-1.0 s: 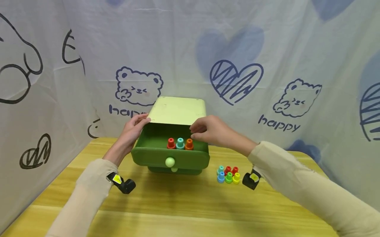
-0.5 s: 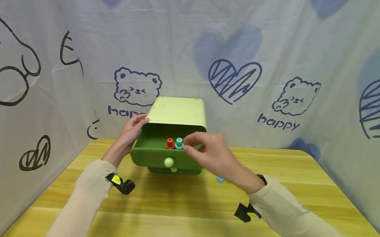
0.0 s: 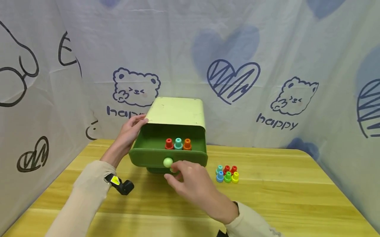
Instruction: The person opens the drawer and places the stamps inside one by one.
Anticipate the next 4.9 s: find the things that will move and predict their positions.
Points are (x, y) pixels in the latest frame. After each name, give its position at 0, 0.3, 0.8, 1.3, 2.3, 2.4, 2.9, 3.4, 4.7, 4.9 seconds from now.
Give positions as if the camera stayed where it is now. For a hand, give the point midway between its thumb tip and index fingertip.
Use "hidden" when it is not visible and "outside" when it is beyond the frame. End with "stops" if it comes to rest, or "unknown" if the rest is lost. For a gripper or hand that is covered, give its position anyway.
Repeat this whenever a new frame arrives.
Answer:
green drawer with round knob: (169, 153) (169, 152) (168, 147) (170, 139) (173, 131) stops
green drawer with round knob: (161, 170) (161, 170) (161, 170) (161, 170) (161, 170) (161, 170) (171, 148) (170, 148) (170, 155) (171, 156)
right hand: (168, 170) (169, 167) (167, 160) (170, 149) (172, 138) (172, 139) (174, 156) (171, 157) (170, 166) (171, 168)

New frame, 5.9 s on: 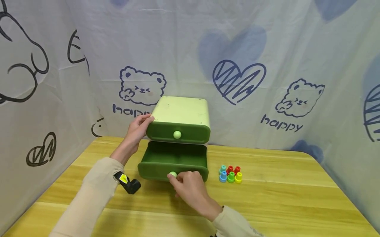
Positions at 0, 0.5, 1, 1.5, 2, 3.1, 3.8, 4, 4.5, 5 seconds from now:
yellow stamp: (239, 178) (239, 178) (239, 178) (239, 178) (239, 178) (239, 177) (243, 171) (241, 169) (231, 165) (222, 162)
right hand: (172, 180) (172, 187) (172, 188) (200, 171) (234, 162) (236, 174) (240, 167) (238, 165) (227, 162) (218, 157)

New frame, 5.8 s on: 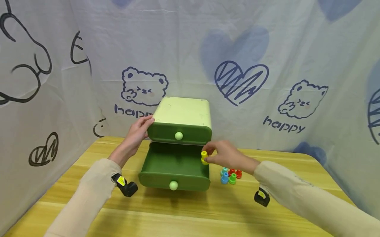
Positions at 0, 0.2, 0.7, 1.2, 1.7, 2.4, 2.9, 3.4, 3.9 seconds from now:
yellow stamp: (205, 158) (200, 161) (188, 162) (182, 164) stops
right hand: (201, 155) (197, 158) (187, 159) (181, 161) (179, 162) (192, 156) (218, 153) (233, 160) (232, 169)

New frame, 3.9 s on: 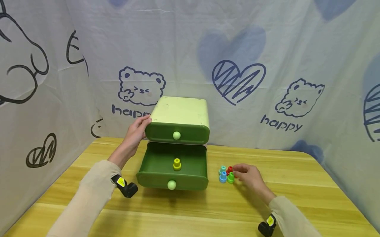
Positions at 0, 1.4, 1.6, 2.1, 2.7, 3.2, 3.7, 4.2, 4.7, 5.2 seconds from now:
green stamp: (231, 178) (232, 179) (232, 179) (231, 175) (226, 169) (223, 167) (217, 162) (209, 159) (203, 158) (196, 159)
right hand: (230, 168) (229, 174) (229, 174) (228, 171) (222, 165) (219, 163) (213, 158) (205, 154) (199, 154) (193, 154)

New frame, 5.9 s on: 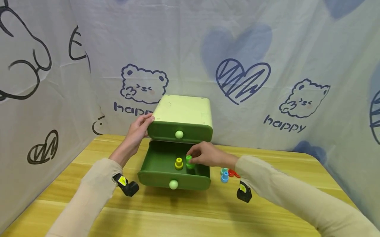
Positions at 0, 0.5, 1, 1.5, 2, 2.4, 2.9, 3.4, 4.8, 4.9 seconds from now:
right hand: (187, 159) (184, 160) (184, 160) (189, 154) (202, 145) (216, 146) (228, 160) (225, 172) (224, 168) (224, 168)

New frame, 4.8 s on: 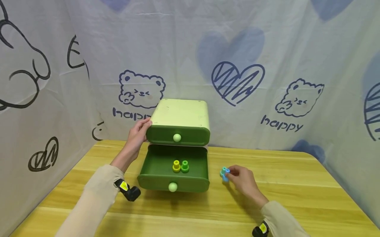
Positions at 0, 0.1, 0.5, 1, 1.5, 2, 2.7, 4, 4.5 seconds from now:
blue stamp: (226, 175) (226, 174) (225, 171) (222, 167) (219, 162) (214, 159) (203, 156) (193, 163) (189, 164)
right hand: (223, 169) (222, 169) (222, 165) (218, 162) (216, 158) (212, 155) (201, 151) (190, 159) (186, 160)

